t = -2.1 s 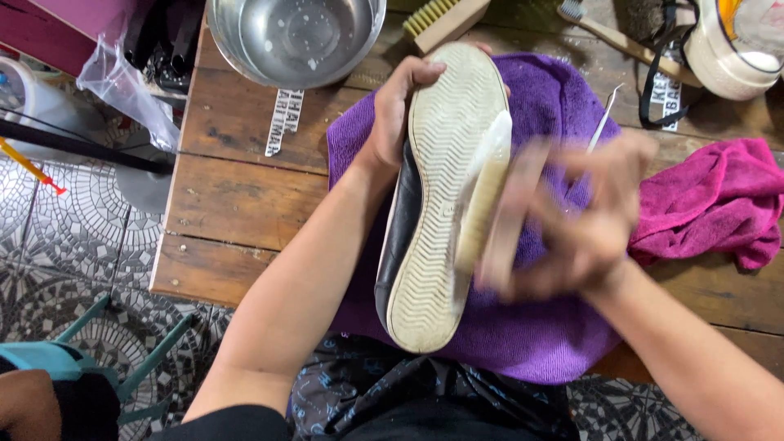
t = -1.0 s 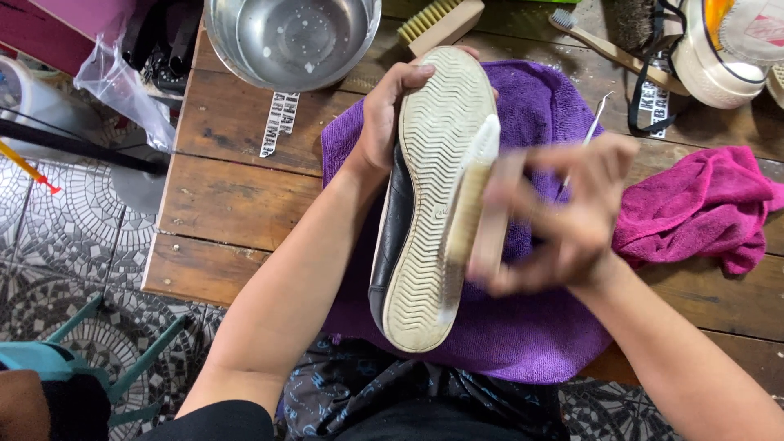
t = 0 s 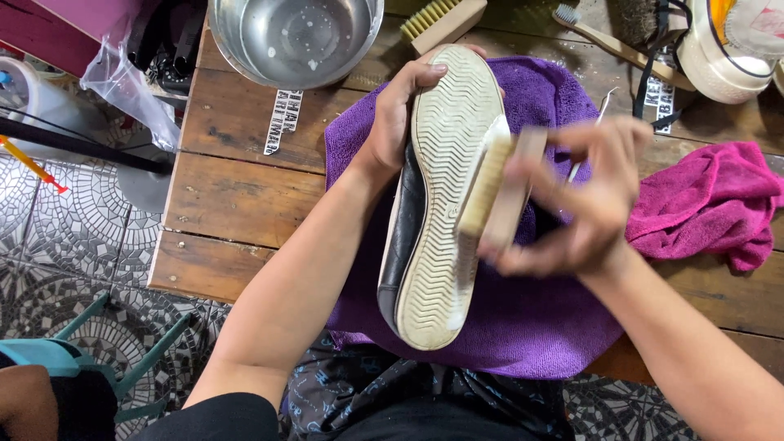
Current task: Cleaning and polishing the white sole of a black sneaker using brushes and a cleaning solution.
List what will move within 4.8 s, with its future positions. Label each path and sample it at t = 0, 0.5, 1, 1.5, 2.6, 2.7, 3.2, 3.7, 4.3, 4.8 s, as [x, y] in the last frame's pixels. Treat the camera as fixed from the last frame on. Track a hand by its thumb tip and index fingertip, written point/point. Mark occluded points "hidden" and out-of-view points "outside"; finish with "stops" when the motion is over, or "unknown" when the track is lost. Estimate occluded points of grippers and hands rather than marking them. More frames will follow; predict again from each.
wooden scrub brush with pale bristles: [503, 192] [481, 269] [504, 207] [490, 263] [488, 210] [490, 197] [499, 176] [491, 222] [482, 275] [490, 220]
right hand: [487, 260]/[509, 164] [530, 322]/[476, 240] [492, 274]/[507, 173] [509, 331]/[482, 233] [476, 273]/[488, 171] [474, 252]/[492, 163] [481, 240]/[510, 146] [477, 287]/[495, 190] [496, 324]/[470, 251] [484, 276]/[492, 177]

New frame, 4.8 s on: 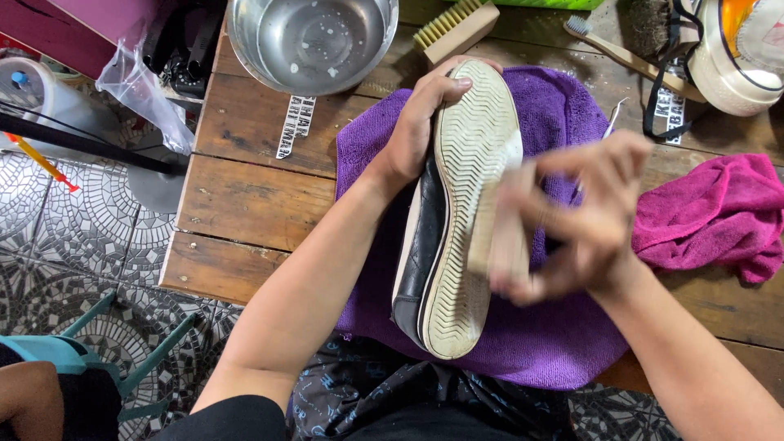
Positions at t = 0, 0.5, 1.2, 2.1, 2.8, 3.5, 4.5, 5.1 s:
wooden scrub brush with pale bristles: [501, 229] [505, 200] [477, 310] [489, 216] [497, 259] [504, 226] [505, 254] [494, 235]
left hand: [462, 81]/[501, 73] [463, 81]/[500, 78] [465, 82]/[505, 80] [472, 82]/[503, 79] [477, 90]/[509, 90] [480, 95]/[509, 92] [478, 91]/[507, 88] [472, 88]/[506, 85]
right hand: [494, 285]/[504, 187] [487, 257]/[504, 167] [497, 365]/[462, 302] [475, 279]/[490, 185] [522, 328]/[495, 240] [526, 268]/[484, 226] [534, 299]/[465, 256] [512, 273]/[469, 208]

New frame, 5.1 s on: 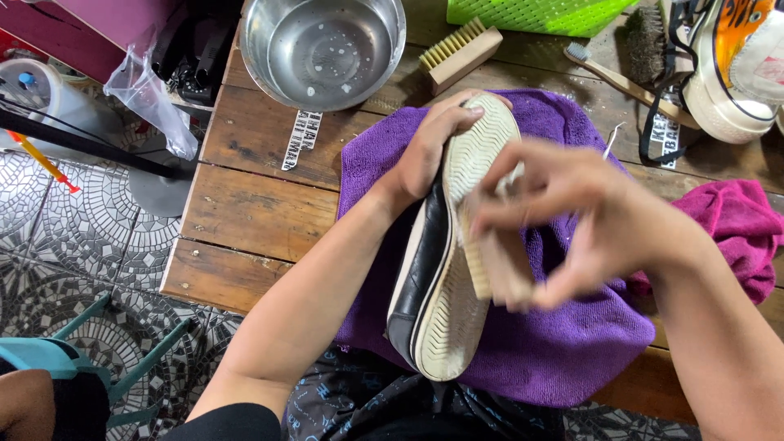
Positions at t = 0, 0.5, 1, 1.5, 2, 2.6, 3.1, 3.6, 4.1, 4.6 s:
wooden scrub brush with pale bristles: [496, 254] [500, 210] [485, 11] [354, 43] [355, 38] [362, 16] [365, 7] outside [617, 84] [586, 146]
left hand: [476, 110]/[509, 108] [472, 106]/[504, 105] [485, 90]/[489, 120] [483, 96]/[501, 108] [483, 96]/[509, 102] [485, 92]/[453, 123] [486, 91]/[462, 122] [486, 90]/[482, 123] [482, 89]/[508, 102] [482, 86]/[508, 105]
right hand: [512, 291]/[472, 226] [505, 251]/[492, 183] [475, 76]/[523, 5] [343, 87]/[344, 4] [341, 80]/outside [339, 15]/[382, 1] outside/[393, 21] outside [674, 80]/[634, 96] [587, 150]/[609, 119]

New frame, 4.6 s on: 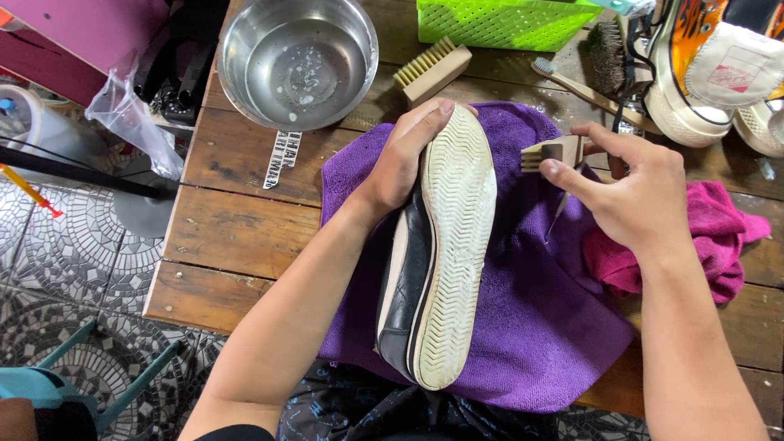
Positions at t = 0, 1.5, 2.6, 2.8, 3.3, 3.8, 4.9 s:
black sneaker with white sole: [439, 245] [435, 275] [441, 278] [441, 280] [440, 275] [433, 259] [423, 249]
wooden scrub brush with pale bristles: [554, 156] [471, 259] [487, 198] [499, 204] [491, 187] [491, 216] [473, 262]
left hand: [448, 103]/[476, 119] [472, 126]/[509, 152] [477, 129]/[497, 159] [477, 129]/[501, 157] [470, 126]/[487, 107] [446, 106]/[452, 68] [438, 100]/[471, 78]
right hand: [554, 160]/[574, 129] [479, 314]/[481, 205] [474, 241]/[504, 157] [486, 259]/[516, 161] [482, 230]/[512, 143] [473, 264]/[505, 173] [469, 316]/[485, 223]

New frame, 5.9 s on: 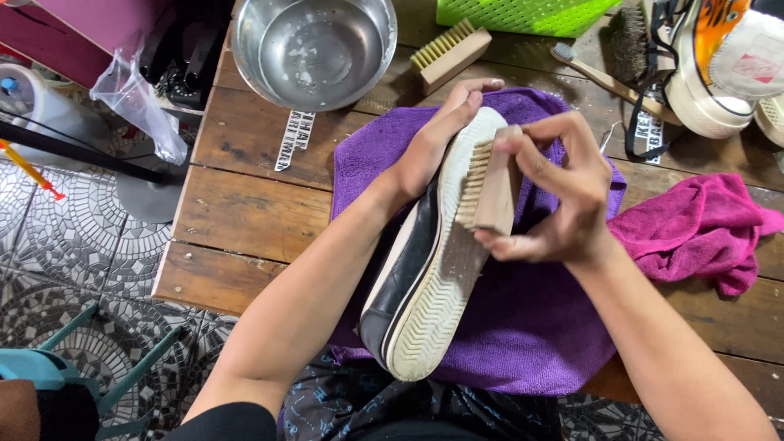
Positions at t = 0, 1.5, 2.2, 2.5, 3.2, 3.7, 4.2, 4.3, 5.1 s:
black sneaker with white sole: [435, 246] [436, 223] stops
wooden scrub brush with pale bristles: [491, 183] [452, 284] [446, 320] [467, 240] [452, 300] [476, 235] [455, 312] [473, 248] [470, 290]
left hand: [477, 93]/[507, 86] [451, 74]/[475, 73] [449, 75]/[469, 74] [451, 76]/[469, 75] [454, 79]/[469, 80] [464, 79]/[467, 83] [465, 81]/[470, 84] [468, 81]/[471, 86] [461, 81]/[481, 84]
right hand: [477, 240]/[512, 152] [451, 337]/[462, 234] [458, 331]/[452, 281] [449, 306]/[482, 215] [481, 308]/[460, 251] [469, 308]/[480, 206] [478, 343]/[462, 262] [463, 307]/[473, 202] [473, 345]/[476, 249]

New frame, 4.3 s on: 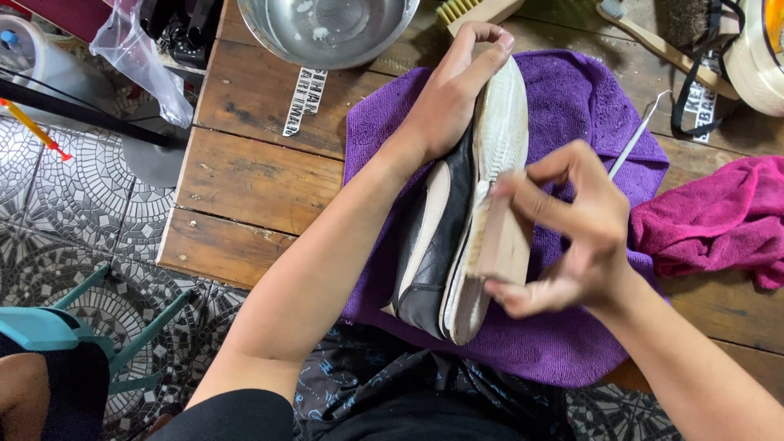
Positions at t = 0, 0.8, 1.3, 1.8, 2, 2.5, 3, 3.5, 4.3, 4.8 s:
wooden scrub brush with pale bristles: [500, 233] [494, 278] [494, 267] [496, 298] [498, 266] [525, 202] [484, 318] [498, 281] [517, 210] [497, 282]
left hand: [505, 40]/[506, 49] [497, 40]/[518, 46] [499, 41]/[518, 53] [498, 42]/[515, 51] [496, 36]/[517, 48] [500, 36]/[520, 46] [499, 36]/[528, 41] [504, 39]/[533, 45] [510, 47]/[531, 52] [511, 47]/[529, 46]
right hand: [485, 296]/[502, 182] [495, 338]/[503, 233] [487, 321]/[507, 229] [516, 327]/[501, 265] [513, 310]/[511, 233] [504, 262]/[540, 179] [519, 330]/[491, 289] [551, 273]/[514, 241] [513, 256]/[526, 179] [500, 340]/[509, 242]

